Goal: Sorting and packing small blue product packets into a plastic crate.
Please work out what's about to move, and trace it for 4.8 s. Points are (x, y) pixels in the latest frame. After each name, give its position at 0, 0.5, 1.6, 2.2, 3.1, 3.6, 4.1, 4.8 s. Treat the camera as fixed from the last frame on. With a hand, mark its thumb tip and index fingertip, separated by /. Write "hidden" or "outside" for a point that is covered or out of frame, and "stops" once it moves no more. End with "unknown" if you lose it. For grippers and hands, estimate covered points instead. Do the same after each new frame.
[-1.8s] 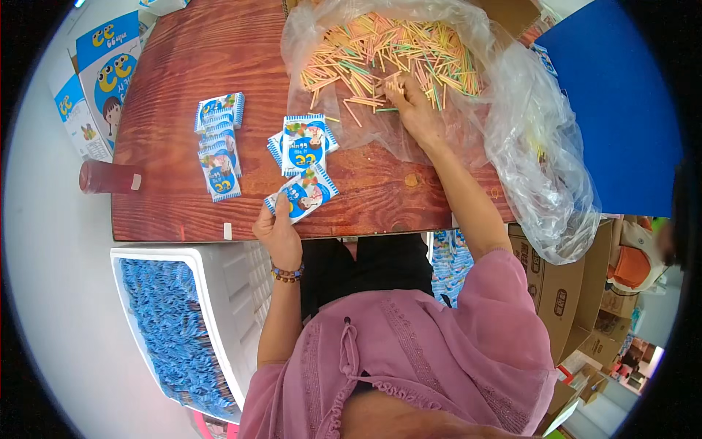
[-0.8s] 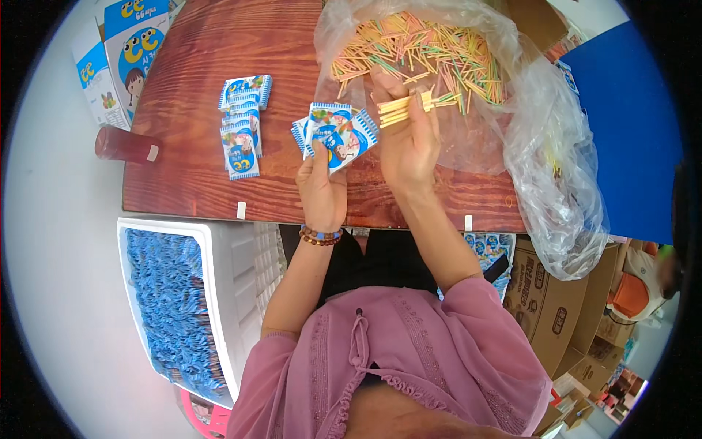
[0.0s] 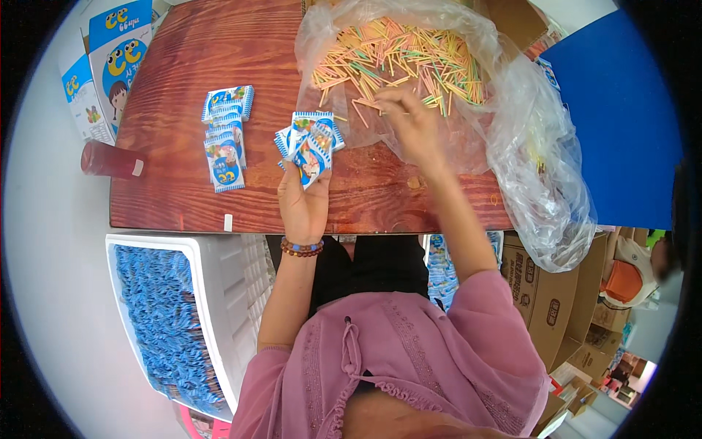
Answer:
blue and white candy packet: (310, 160) (309, 167) (306, 158) (298, 160) (258, 170) (224, 174) stops
blue and white candy packet: (311, 127) (311, 127) (311, 127) (311, 127) (311, 127) (311, 127) (310, 142) (304, 138)
left hand: (283, 164)/(300, 150) (284, 171)/(302, 155) (283, 164)/(296, 149) (277, 160)/(296, 139) (264, 173)/(259, 161) (213, 199)/(197, 194) (298, 167)/(279, 164) (296, 157)/(281, 158)
right hand: (385, 108)/(379, 99) (396, 102)/(395, 97) (329, 145)/(323, 136) (331, 152)/(322, 140) (278, 156)/(277, 149) (236, 152)/(238, 148) (327, 116)/(332, 108) (324, 113)/(330, 114)

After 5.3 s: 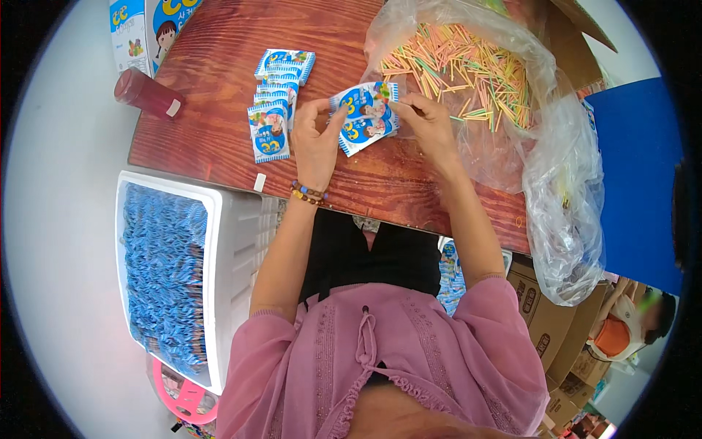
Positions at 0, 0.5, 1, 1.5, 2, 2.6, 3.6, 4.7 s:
blue and white candy packet: (364, 104) (365, 129) (365, 153) (365, 152) (381, 157) (366, 174) (370, 176) (371, 176)
left hand: (346, 110)/(341, 107) (350, 127)/(353, 120) (344, 148)/(350, 142) (328, 142)/(344, 138) (339, 145)/(359, 146) (328, 168)/(337, 172) (344, 182)/(345, 184) (342, 175)/(343, 177)
right hand: (395, 107)/(394, 112) (382, 124)/(373, 117) (379, 150)/(373, 145) (383, 169)/(384, 151) (380, 177)/(374, 162) (444, 96)/(438, 93) (439, 32)/(442, 27) (457, 79)/(455, 73)

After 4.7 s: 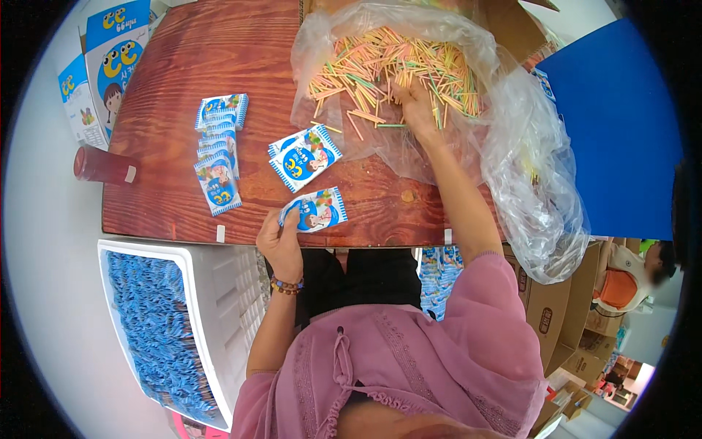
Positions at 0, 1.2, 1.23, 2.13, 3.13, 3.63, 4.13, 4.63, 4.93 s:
blue and white candy packet: (315, 211) (330, 144) (329, 144) (307, 145) (234, 193) (216, 193) stops
blue and white candy packet: (305, 158) (305, 158) (305, 158) (305, 158) (305, 158) (305, 158) (303, 155) (288, 136) (298, 160)
bunch of colored candy sticks: (403, 79) (384, 114) (382, 114) hidden hidden hidden hidden hidden hidden
pink candy stick: hidden hidden hidden (393, 108) (243, 157) (275, 117) hidden hidden hidden
left hand: (295, 211)/(296, 212) (298, 147)/(312, 142) (298, 147)/(312, 142) (282, 153)/(296, 136) (225, 200)/(225, 188) (227, 206)/(202, 195) (291, 159)/(271, 151) (273, 147)/(271, 142) (269, 151)/(279, 147)
right hand: (395, 83)/(392, 76) (404, 99)/(375, 79) (395, 102)/(369, 81) (375, 112)/(352, 106) (240, 167)/(247, 177) (285, 128)/(291, 125) (327, 138)/(330, 124) (325, 130)/(324, 118) (328, 150)/(320, 148)

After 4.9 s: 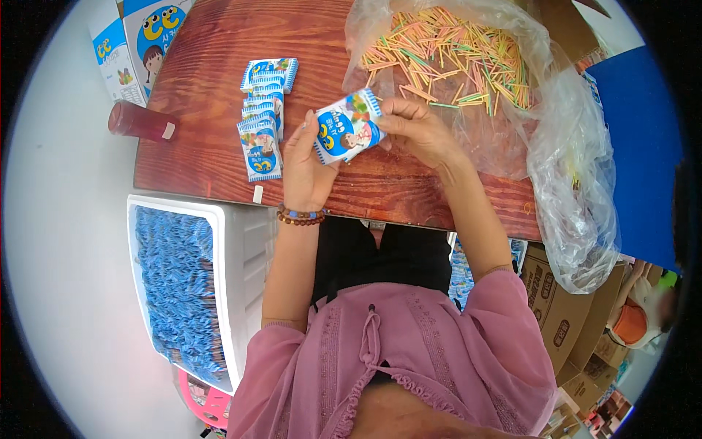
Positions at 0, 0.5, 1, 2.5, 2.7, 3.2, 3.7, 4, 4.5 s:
blue and white candy packet: (348, 125) (358, 142) (358, 140) (363, 181) stops
bunch of colored candy sticks: hidden hidden hidden hidden hidden hidden (455, 29) (444, 48) (432, 57)
left hand: (317, 115)/(328, 112) (330, 135)/(335, 130) (345, 142)/(347, 133) (333, 176)/(343, 182) (334, 182)/(342, 187) (337, 186)/(341, 189) (340, 182)/(343, 187) stops
right hand: (378, 121)/(369, 118) (379, 119)/(377, 119) (378, 131)/(371, 123) (426, 84)/(417, 82) (455, 44)/(446, 31) (452, 46)/(442, 33) (447, 42)/(447, 39) (439, 54)/(435, 51) (429, 60)/(427, 57)

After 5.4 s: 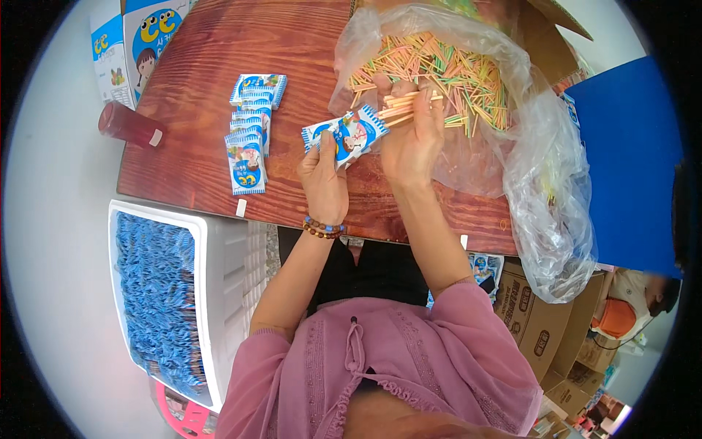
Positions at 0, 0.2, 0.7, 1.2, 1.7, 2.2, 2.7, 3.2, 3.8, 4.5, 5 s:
blue and white candy packet: (354, 135) (351, 137) (351, 136) (335, 133) (302, 152) (248, 173) stops
blue and white candy packet: (339, 146) (339, 146) (339, 146) (339, 146) (339, 146) (339, 146) (340, 146) (336, 122) (333, 137) (334, 157) (336, 162)
left hand: (324, 134)/(339, 130) (320, 135)/(336, 130) (322, 134)/(336, 128) (310, 138)/(324, 125) (295, 161)/(296, 148) (254, 194)/(233, 181) (314, 162)/(294, 148) (314, 136)/(306, 139) (317, 129)/(321, 124) (317, 155)/(318, 146) (302, 153)/(319, 152)
right hand: (425, 92)/(416, 83) (418, 100)/(406, 91) (395, 107)/(369, 97) (353, 135)/(353, 107) (312, 139)/(309, 134) (256, 152)/(261, 150) (355, 130)/(360, 118) (362, 106)/(357, 105) (361, 127)/(357, 129) (356, 149)/(352, 146) (382, 152)/(376, 143)

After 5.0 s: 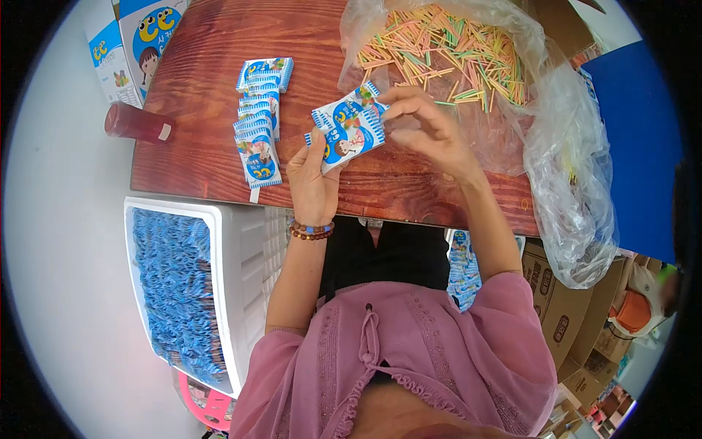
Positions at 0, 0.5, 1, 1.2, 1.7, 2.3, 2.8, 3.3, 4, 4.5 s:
blue and white candy packet: (350, 140) (363, 144) (369, 170) (356, 169) (353, 171) (362, 168) (352, 168) (357, 170) (366, 169) (357, 161)
bunch of colored candy sticks: hidden hidden hidden hidden hidden (445, 37) (415, 31) (443, 24) (444, 55) (453, 61)
left hand: (314, 134)/(331, 131) (325, 137)/(344, 136) (327, 166)/(339, 169) (324, 166)/(336, 170) (327, 168)/(337, 167) (332, 169)/(341, 170) (336, 172)/(343, 170) (335, 170)/(341, 166) (336, 169)/(342, 166) (321, 161)/(334, 159)
right hand: (397, 128)/(390, 120) (370, 162)/(361, 147) (417, 93)/(419, 73) (412, 82)/(422, 55) (408, 76)/(418, 69) (430, 43)/(439, 43) (411, 38)/(422, 37) (435, 32)/(437, 35) (438, 57)/(439, 49) (449, 53)/(441, 51)

